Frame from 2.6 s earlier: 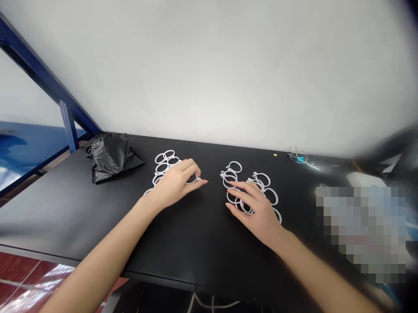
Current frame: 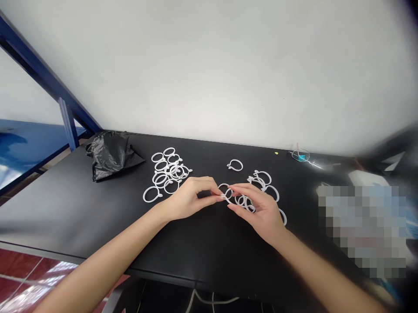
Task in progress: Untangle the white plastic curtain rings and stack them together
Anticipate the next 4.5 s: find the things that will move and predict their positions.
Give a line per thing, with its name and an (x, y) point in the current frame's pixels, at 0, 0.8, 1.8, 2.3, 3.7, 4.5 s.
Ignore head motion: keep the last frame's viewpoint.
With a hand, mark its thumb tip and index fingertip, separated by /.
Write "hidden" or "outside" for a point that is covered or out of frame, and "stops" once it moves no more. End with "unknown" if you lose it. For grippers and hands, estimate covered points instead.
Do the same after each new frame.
white plastic curtain ring: (229, 196) (177, 171) (184, 186) stops
white plastic curtain ring: (223, 190) (225, 192) (231, 194) (226, 199) hidden hidden
white plastic curtain ring: (236, 165) (236, 165) (236, 165) (236, 165) (238, 166) (227, 191)
left hand: (223, 199)/(223, 200) (177, 168)/(172, 171) (233, 204)/(237, 188) (231, 204)/(232, 195) (236, 176)/(241, 165) (235, 189)/(226, 197)
right hand: (231, 205)/(229, 189) (226, 209)/(223, 200) (232, 206)/(233, 206) (237, 201)/(234, 199) (251, 192)/(249, 186) (237, 204)/(231, 201)

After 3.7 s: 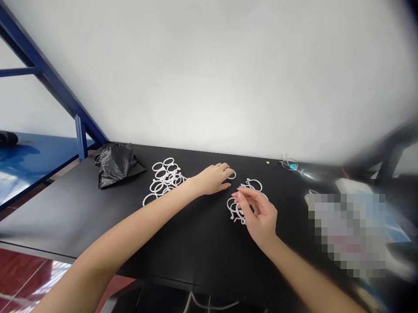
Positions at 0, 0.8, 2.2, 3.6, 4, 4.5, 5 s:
white plastic curtain ring: (230, 174) (217, 195) (219, 212) (185, 183) stops
white plastic curtain ring: hidden hidden (243, 190) (238, 185) (241, 189) (237, 186) (222, 191)
left hand: (229, 183)/(234, 173) (225, 194)/(218, 201) (228, 218)/(221, 218) (214, 193)/(213, 193) (215, 196)/(215, 197) (216, 197)/(216, 198) (229, 198)/(234, 194)
right hand: (240, 196)/(238, 191) (227, 207)/(220, 204) (226, 213)/(225, 214) (244, 188)/(244, 188) (243, 190)/(240, 190) (237, 190)/(238, 194) (228, 204)/(219, 205)

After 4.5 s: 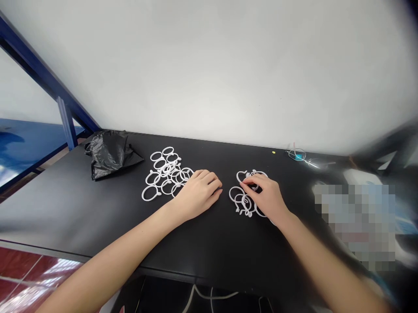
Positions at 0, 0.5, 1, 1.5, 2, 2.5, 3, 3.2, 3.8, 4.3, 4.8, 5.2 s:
white plastic curtain ring: (244, 178) (229, 185) (231, 193) (215, 179) (194, 172) stops
white plastic curtain ring: (260, 177) (260, 177) (260, 177) (260, 177) (260, 177) (257, 175) (234, 192) (233, 196) (232, 201) (233, 201) (233, 203) (207, 176)
left hand: (221, 189)/(220, 190) (237, 191)/(240, 187) (237, 205)/(241, 191) (221, 187)/(222, 173) (197, 176)/(196, 170) (222, 187)/(227, 174) (240, 206)/(242, 192) (240, 208)/(241, 194) (242, 212)/(242, 199) (241, 206)/(239, 206) (242, 212)/(242, 213) (212, 179)/(213, 168)
right hand: (242, 182)/(243, 186) (235, 198)/(226, 199) (238, 190)/(234, 192) (251, 179)/(250, 169) (256, 178)/(256, 173) (253, 176)/(253, 169) (240, 195)/(238, 195) (240, 195)/(238, 197) (239, 194)/(238, 200) (240, 190)/(240, 202) (241, 191)/(246, 207) (251, 177)/(254, 181)

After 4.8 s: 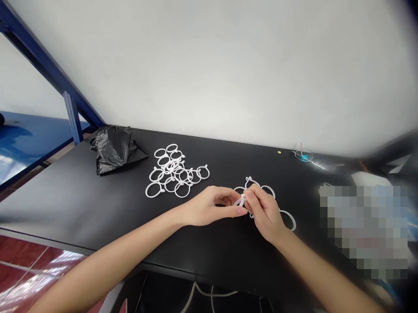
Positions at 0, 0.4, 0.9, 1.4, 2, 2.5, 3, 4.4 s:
white plastic curtain ring: (239, 203) (212, 175) (204, 174) (204, 175) (205, 176) (205, 176) (205, 176) hidden
white plastic curtain ring: (254, 185) (254, 185) (253, 186) (252, 187) (245, 183) (236, 192) (235, 194) hidden
white plastic curtain ring: hidden hidden hidden hidden (250, 203) (250, 203) (250, 203) (234, 186)
left hand: (248, 212)/(247, 213) (216, 178)/(217, 166) (209, 177)/(209, 168) (224, 188)/(226, 183) (237, 201)/(237, 175) (241, 201)/(245, 188) (240, 199)/(243, 194) (232, 182)/(234, 192)
right hand: (247, 191)/(251, 207) (257, 177)/(259, 181) (249, 183)/(248, 183) (246, 184)/(248, 182) (253, 183)/(258, 183) (245, 187)/(240, 187) (249, 185)/(243, 186) (237, 199)/(239, 183)

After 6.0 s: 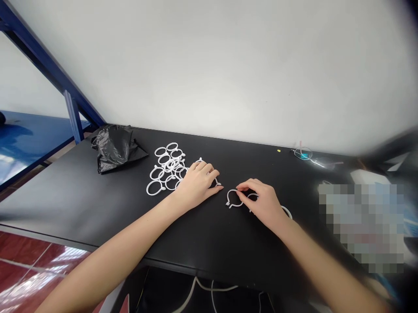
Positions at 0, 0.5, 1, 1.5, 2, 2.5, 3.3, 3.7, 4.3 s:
white plastic curtain ring: (235, 197) (236, 197) (240, 195) (237, 191) (232, 198) (233, 191) (216, 181) (214, 182) (215, 188)
white plastic curtain ring: (253, 201) (253, 201) hidden hidden hidden hidden (255, 201) (260, 200) (244, 197)
left hand: (222, 186)/(217, 177) (227, 188)/(229, 188) (237, 200)/(235, 198) (235, 187)/(234, 190) (234, 194)/(243, 199) (242, 196)/(243, 194) (223, 186)/(224, 175) (219, 186)/(222, 178) (226, 192)/(226, 181)
right hand: (239, 190)/(237, 192) (239, 189)/(237, 188) (240, 187)/(240, 188) (242, 192)/(237, 188) (237, 194)/(236, 191) (241, 188)/(239, 188) (246, 195)/(252, 192) (256, 196)/(250, 194) (246, 189)/(243, 190)

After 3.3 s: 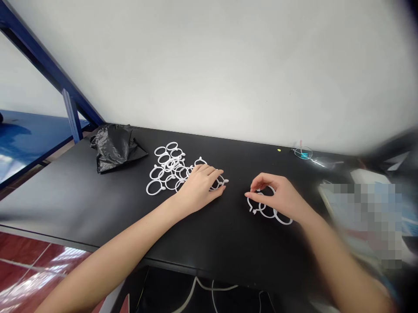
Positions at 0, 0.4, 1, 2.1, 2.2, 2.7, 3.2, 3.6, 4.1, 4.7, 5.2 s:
white plastic curtain ring: (255, 201) (260, 200) (244, 197) (240, 191) (239, 191) (237, 193) (227, 184) (220, 184) hidden hidden hidden
white plastic curtain ring: hidden hidden hidden hidden hidden hidden (269, 211) (260, 207) (236, 193) (232, 191) (231, 188)
white plastic curtain ring: (267, 209) (267, 209) (267, 209) (267, 209) (267, 209) (267, 209) (267, 209) (250, 208) stops
left hand: (224, 186)/(224, 175) (220, 186)/(222, 177) (227, 192)/(226, 181) (244, 205)/(247, 186) (244, 204)/(248, 187) (243, 205)/(247, 191) (231, 192)/(237, 179) (225, 190)/(228, 182) (244, 205)/(246, 185) (241, 201)/(240, 188) (238, 198)/(243, 183)
right hand: (246, 195)/(253, 192) (257, 195)/(250, 194) (247, 189)/(244, 190) (250, 188)/(243, 189) (250, 189)/(245, 184) (248, 190)/(242, 187) (249, 193)/(246, 189) (244, 202)/(240, 203) (247, 190)/(244, 187) stops

